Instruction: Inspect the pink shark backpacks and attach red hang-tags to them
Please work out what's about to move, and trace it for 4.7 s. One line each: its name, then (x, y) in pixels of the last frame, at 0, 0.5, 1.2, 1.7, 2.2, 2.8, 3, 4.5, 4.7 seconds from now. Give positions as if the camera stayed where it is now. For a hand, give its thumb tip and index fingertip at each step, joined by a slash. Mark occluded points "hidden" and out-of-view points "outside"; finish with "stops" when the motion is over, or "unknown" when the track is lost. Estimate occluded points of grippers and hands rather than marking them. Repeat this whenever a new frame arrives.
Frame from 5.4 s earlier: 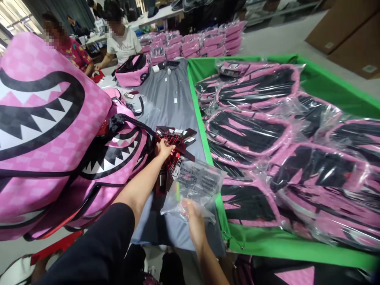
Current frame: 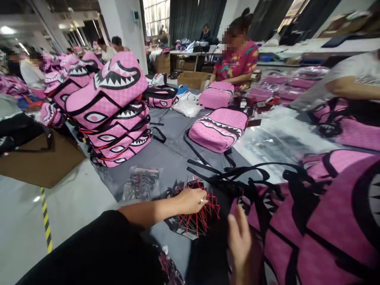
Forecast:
bunch of red hang-tags: (193, 210) (199, 209) (193, 207) (193, 207) (185, 195) (174, 172) (180, 179) (193, 197) (193, 197)
single red and black hang-tag: hidden hidden hidden hidden hidden hidden hidden (196, 273) (201, 283)
left hand: (208, 203)/(203, 202) (218, 206)/(215, 203) (169, 177)/(179, 179) (104, 165)/(109, 165) (107, 162)/(110, 163) (135, 185)/(138, 188) (142, 191)/(145, 193) outside outside
right hand: (231, 212)/(237, 201) (205, 216)/(221, 209) (162, 198)/(173, 191) (103, 170)/(103, 173) (194, 190)/(209, 195) (197, 172)/(194, 174) (205, 183)/(202, 186) outside outside

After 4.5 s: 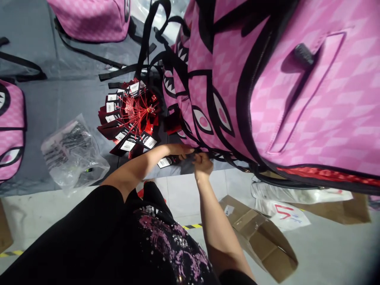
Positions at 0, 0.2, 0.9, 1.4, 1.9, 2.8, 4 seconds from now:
single red and black hang-tag: (168, 161) (173, 162) (181, 163) (183, 162) (184, 165) (182, 164) (186, 164)
left hand: (190, 156)/(191, 155) (181, 159)/(187, 148) (188, 155)/(190, 156) (190, 156)/(192, 158) (190, 156)/(190, 154) (183, 153)/(186, 151) (189, 156)/(192, 157)
right hand: (199, 155)/(197, 155) (202, 156)/(200, 156) (195, 157)/(189, 156) (195, 157)/(192, 158) (192, 157)/(191, 161) (192, 156)/(190, 157) (196, 156)/(193, 158)

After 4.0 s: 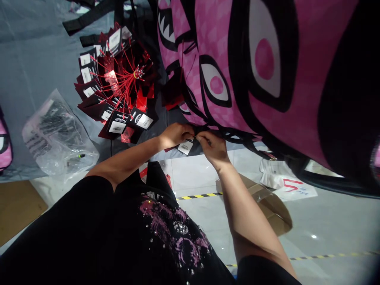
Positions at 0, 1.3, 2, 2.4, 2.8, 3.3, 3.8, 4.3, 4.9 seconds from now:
single red and black hang-tag: (187, 146) (185, 145) (186, 144) (179, 126) (180, 121) (180, 119) (183, 117) stops

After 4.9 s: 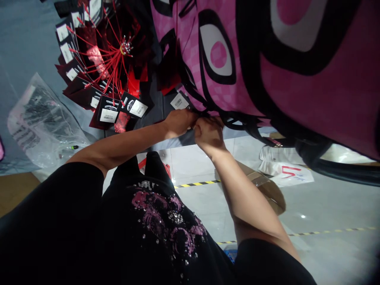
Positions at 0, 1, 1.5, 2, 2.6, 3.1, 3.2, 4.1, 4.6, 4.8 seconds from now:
single red and black hang-tag: (180, 102) (179, 102) (179, 104) (179, 102) (182, 115) (177, 112) (176, 114) (145, 150) outside outside
left hand: (188, 124)/(191, 127) (187, 124)/(188, 126) (186, 126)/(189, 129) (188, 125)/(191, 125) (179, 116)/(183, 118) (172, 118)/(175, 120) (170, 120)/(173, 122) (140, 147)/(141, 141) (14, 194)/(11, 182) outside
right hand: (196, 127)/(194, 130) (194, 127)/(193, 129) (195, 127)/(192, 130) (195, 126)/(192, 129) (214, 132)/(215, 126) (194, 112)/(192, 114) (200, 112)/(194, 114) (149, 140)/(146, 147) outside outside

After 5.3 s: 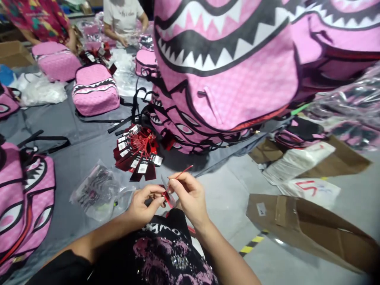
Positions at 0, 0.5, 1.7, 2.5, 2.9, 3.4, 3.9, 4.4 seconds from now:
single red and black hang-tag: (167, 196) (284, 201) (282, 160) hidden hidden hidden (198, 158) (201, 152)
left hand: (162, 198)/(165, 193) (262, 199)/(271, 194) (277, 162)/(274, 149) (183, 147)/(187, 145) (184, 145)/(187, 144) (193, 142)/(200, 140) (199, 148)/(200, 141) (210, 147)/(214, 148)
right hand: (171, 180)/(170, 182) (294, 180)/(290, 177) (298, 152)/(294, 155) (210, 145)/(210, 140) (214, 146)/(217, 142) (217, 143)/(213, 143) (235, 138)/(236, 141) (217, 142)/(213, 144)

